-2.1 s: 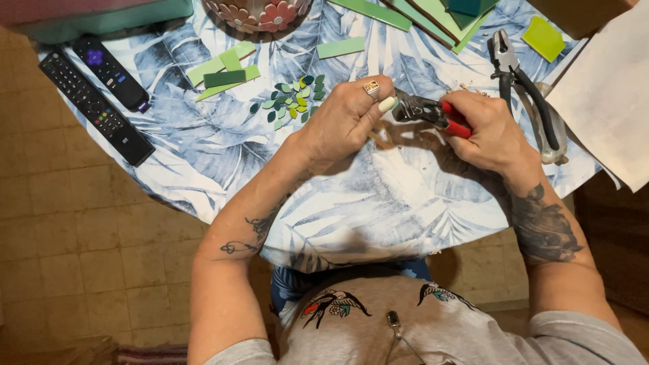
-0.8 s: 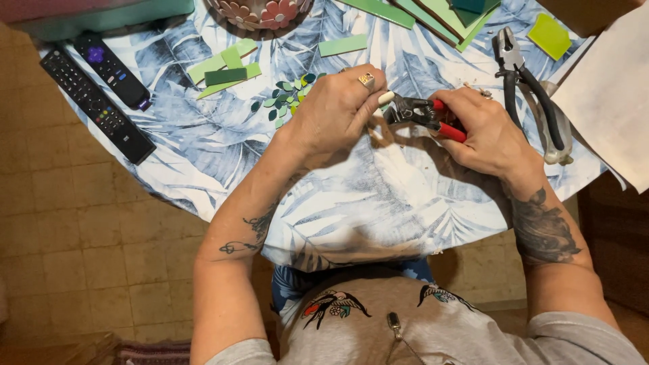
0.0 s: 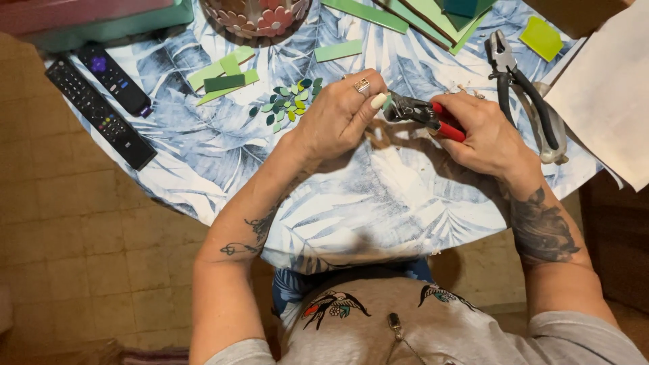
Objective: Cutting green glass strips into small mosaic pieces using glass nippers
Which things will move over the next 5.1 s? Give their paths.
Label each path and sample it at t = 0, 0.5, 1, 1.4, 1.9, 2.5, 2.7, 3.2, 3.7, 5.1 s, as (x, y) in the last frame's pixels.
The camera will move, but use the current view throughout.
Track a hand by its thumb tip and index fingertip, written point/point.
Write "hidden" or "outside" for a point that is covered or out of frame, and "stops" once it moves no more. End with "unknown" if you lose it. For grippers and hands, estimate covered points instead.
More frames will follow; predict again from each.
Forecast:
left hand: (382, 97)/(375, 106) (383, 98)/(377, 109) (382, 100)/(373, 112) (385, 102)/(378, 111) (384, 102)/(376, 111) (382, 102)/(382, 113) (381, 103)/(379, 114) (382, 103)/(381, 118) (383, 104)/(382, 119) (373, 113)/(375, 112)
right hand: (443, 136)/(433, 108) (443, 135)/(432, 98) (444, 137)/(433, 103) (445, 136)/(434, 105) (446, 137)/(433, 100) (451, 141)/(441, 108) (452, 138)/(442, 111) (449, 137)/(446, 115) (448, 136)/(447, 117) (446, 139)/(435, 100)

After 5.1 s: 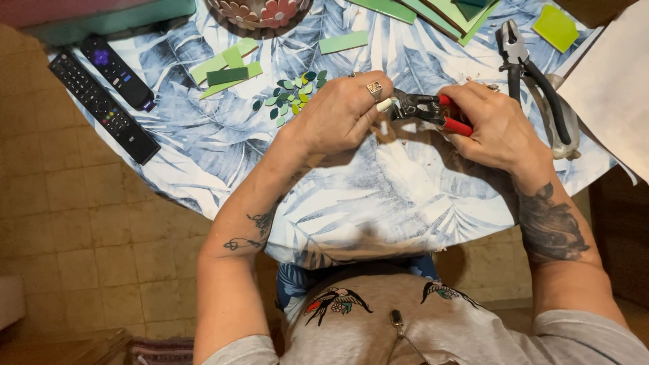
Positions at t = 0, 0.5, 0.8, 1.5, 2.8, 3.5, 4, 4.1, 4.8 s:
left hand: (378, 106)/(381, 105) (389, 90)/(388, 98) (388, 92)/(388, 100) (384, 98)/(385, 106) (377, 106)/(380, 106) (376, 108)/(376, 104) (385, 104)/(379, 111) (385, 104)/(381, 109) (386, 96)/(384, 102)

